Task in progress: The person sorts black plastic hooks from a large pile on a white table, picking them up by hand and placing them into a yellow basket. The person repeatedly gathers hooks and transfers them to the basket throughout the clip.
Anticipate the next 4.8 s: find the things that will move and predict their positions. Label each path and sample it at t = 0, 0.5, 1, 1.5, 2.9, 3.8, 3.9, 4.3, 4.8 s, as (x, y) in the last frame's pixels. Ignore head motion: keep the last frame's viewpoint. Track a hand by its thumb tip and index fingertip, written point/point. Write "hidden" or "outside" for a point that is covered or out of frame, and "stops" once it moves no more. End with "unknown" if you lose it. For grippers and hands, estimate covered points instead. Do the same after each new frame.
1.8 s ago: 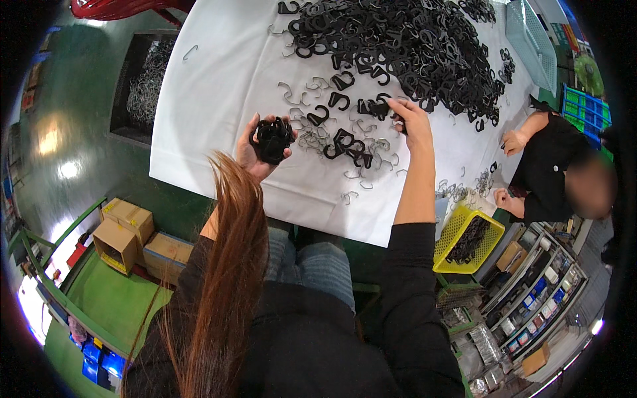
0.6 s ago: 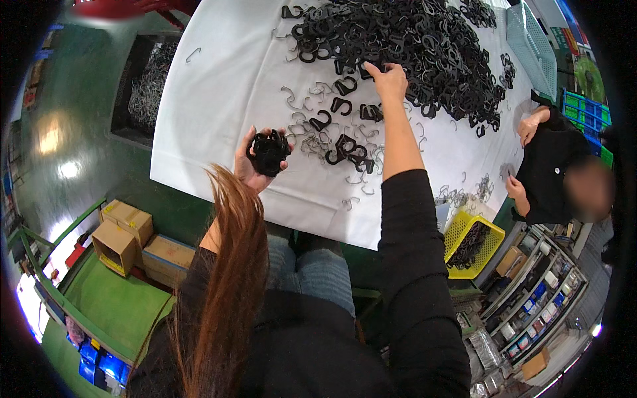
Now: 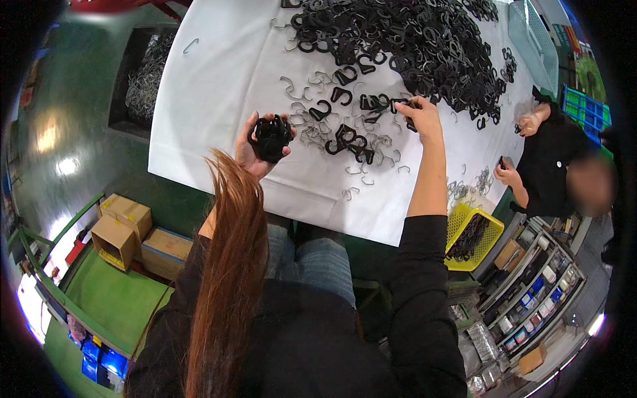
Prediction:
bunch of black plastic hooks: (271, 137) (287, 144) (323, 160) (423, 223) hidden hidden hidden hidden hidden
small bunch of black plastic hooks: (408, 113) (371, 118) (401, 151) (450, 244) hidden hidden hidden hidden hidden
flat grey-blue plastic bag: (437, 214) (437, 214) (437, 214) (437, 214) (386, 231) (367, 267) (370, 266) (426, 227) (430, 216)
heap of silver metal clips: (465, 190) (465, 190) (465, 190) (465, 190) (431, 171) (399, 192) (395, 188) (403, 175) (403, 175)
left hand: (253, 113)/(269, 117) (270, 117)/(285, 123) (316, 130)/(332, 138) (433, 202)/(436, 211) (378, 227)/(382, 208) (360, 259)/(362, 243) (363, 257)/(366, 241) (422, 210)/(424, 197) (362, 101)/(359, 84)
right hand: (396, 104)/(402, 105) (363, 118)/(372, 117) (394, 141)/(395, 136) (458, 233)/(456, 230) (424, 170)/(432, 160) (418, 185)/(436, 178) (399, 179)/(418, 167) (465, 215)/(480, 207) (378, 96)/(385, 89)

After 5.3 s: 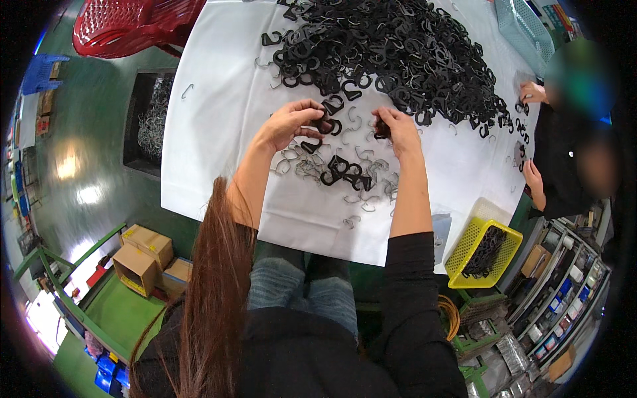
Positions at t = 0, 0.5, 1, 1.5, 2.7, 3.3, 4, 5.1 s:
small bunch of black plastic hooks: (382, 127) (356, 101) (382, 123) (370, 134) (339, 113) (373, 176) (366, 178) (356, 171)
few black plastic hooks: (320, 122) (333, 102) (329, 104) (324, 106) (312, 141) (309, 148) (300, 144) (290, 145)
left hand: (319, 111)/(324, 112) (332, 115)/(326, 106) (326, 110)/(325, 103) (327, 112)/(317, 100) (317, 150)/(307, 138) (335, 176)/(327, 161) (305, 142)/(299, 136) (299, 143)/(300, 136)
right hand: (381, 107)/(374, 114) (349, 109)/(360, 101) (371, 117)/(374, 119) (360, 118)/(356, 118) (332, 124)/(347, 112) (364, 186)/(375, 170) (355, 186)/(367, 170) (348, 166)/(357, 158)

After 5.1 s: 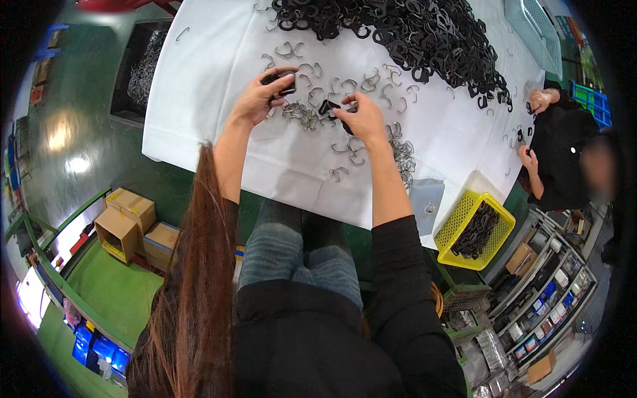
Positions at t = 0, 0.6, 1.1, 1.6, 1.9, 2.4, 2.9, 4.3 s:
flat grey-blue plastic bag: (426, 205) (426, 205) (426, 205) (426, 205) (433, 198) (440, 196) stops
heap of silver metal clips: (402, 160) (402, 160) (402, 160) (402, 160) (390, 159) (326, 93) (283, 101) (283, 101)
small bunch of black plastic hooks: (347, 117) (369, 138) (453, 224) hidden hidden hidden hidden hidden
few black plastic hooks: (280, 83) (336, 112) (431, 156) hidden hidden hidden hidden hidden
left hand: (289, 80)/(291, 75) (344, 113)/(341, 112) (433, 152)/(427, 148) (421, 211)/(441, 194) (385, 203)/(403, 186) (351, 114)/(358, 93) (354, 170)/(371, 155) (146, 88)/(145, 77)
right hand: (339, 111)/(349, 106) (355, 126)/(357, 127) (466, 209)/(459, 209) (463, 227)/(477, 224) (425, 202)/(446, 198) (414, 147)/(425, 133) (361, 69)/(374, 50) (282, 75)/(301, 62)

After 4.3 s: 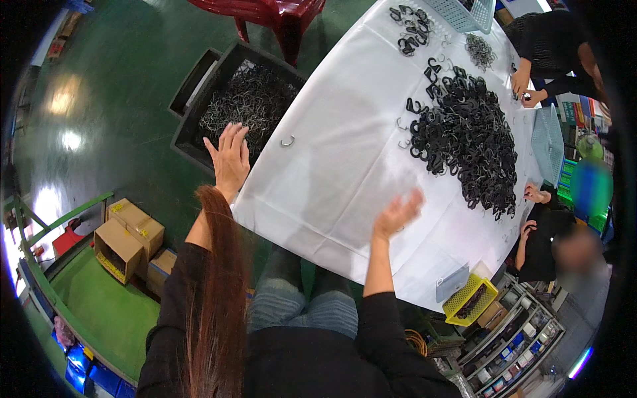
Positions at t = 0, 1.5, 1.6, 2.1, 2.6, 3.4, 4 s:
tangled clump of black hooks and clips: hidden (437, 197) (437, 217) (438, 231) (434, 230) (426, 227) (426, 227)
bunch of black plastic hooks: hidden hidden hidden hidden hidden (384, 197) (396, 185)
left hand: (242, 143)/(245, 128) (437, 198)/(439, 184) (435, 208)/(437, 199) (421, 229)/(438, 221) (434, 215)/(436, 204) (394, 197)/(389, 190) (397, 181)/(393, 181)
right hand: (395, 194)/(411, 188) (421, 204)/(443, 185) (429, 220)/(443, 201) (435, 248)/(441, 235) (436, 217)/(438, 207) (435, 198)/(439, 193) (432, 213)/(434, 211)

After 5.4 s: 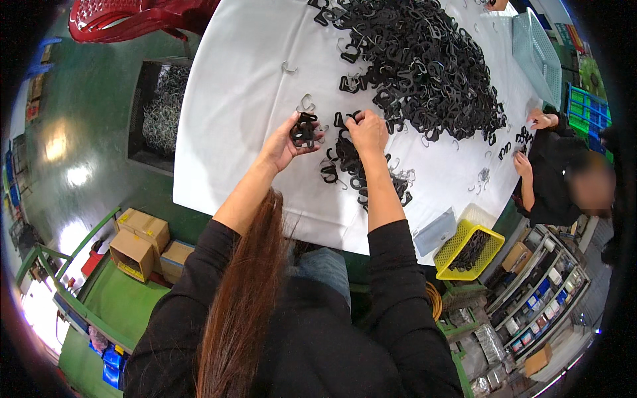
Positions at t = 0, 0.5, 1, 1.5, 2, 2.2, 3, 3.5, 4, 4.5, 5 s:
bunch of black plastic hooks: (305, 130) (284, 140) (274, 145) (306, 157) (298, 157) (290, 155) (312, 155) (300, 149) (292, 153) stops
left hand: (296, 111)/(313, 116) (273, 120)/(289, 119) (262, 126)/(278, 121) (294, 132)/(315, 136) (290, 135)/(307, 135) (280, 135)/(295, 133) (299, 131)/(321, 134) (288, 130)/(306, 127) (278, 134)/(296, 130) (274, 133)/(290, 128) (273, 134)/(290, 129)
right hand: (350, 120)/(358, 121) (363, 133)/(380, 131) (347, 139)/(361, 134) (342, 158)/(343, 154) (376, 127)/(378, 116) (394, 141)/(395, 135) (328, 156)/(340, 145) (371, 107)/(379, 106) (356, 108)/(370, 108) (351, 129)/(365, 121) (358, 135)/(369, 127)

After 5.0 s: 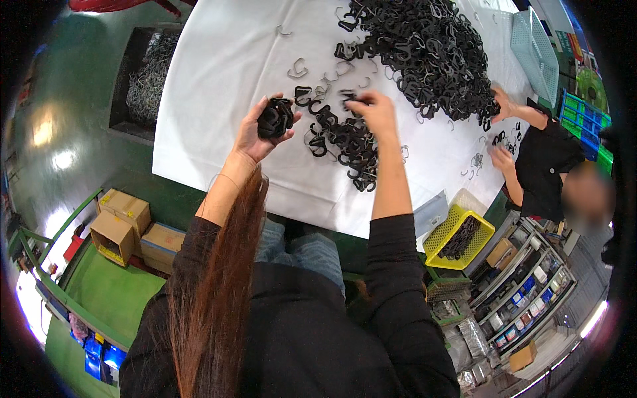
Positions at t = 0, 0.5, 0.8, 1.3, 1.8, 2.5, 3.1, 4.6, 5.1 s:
bunch of black plastic hooks: (276, 117) (282, 123) (290, 133) (273, 128) (265, 126) (264, 121) (270, 118) hidden hidden
few black plastic hooks: hidden hidden hidden (341, 116) (361, 141) (392, 155) (401, 142) hidden hidden
left hand: (261, 98)/(279, 94) (271, 101)/(293, 101) (277, 106)/(301, 109) (260, 106)/(278, 107) (251, 103)/(268, 104) (253, 97)/(271, 100) (260, 92)/(278, 96) (408, 182)/(416, 170) (366, 126)/(369, 123)
right hand: (351, 105)/(362, 99) (356, 120)/(367, 116) (294, 137)/(304, 124) (335, 124)/(348, 120) (349, 143)/(357, 142) (401, 134)/(390, 133) (390, 137)/(393, 138) (421, 194)/(430, 186) (397, 172)/(400, 170)

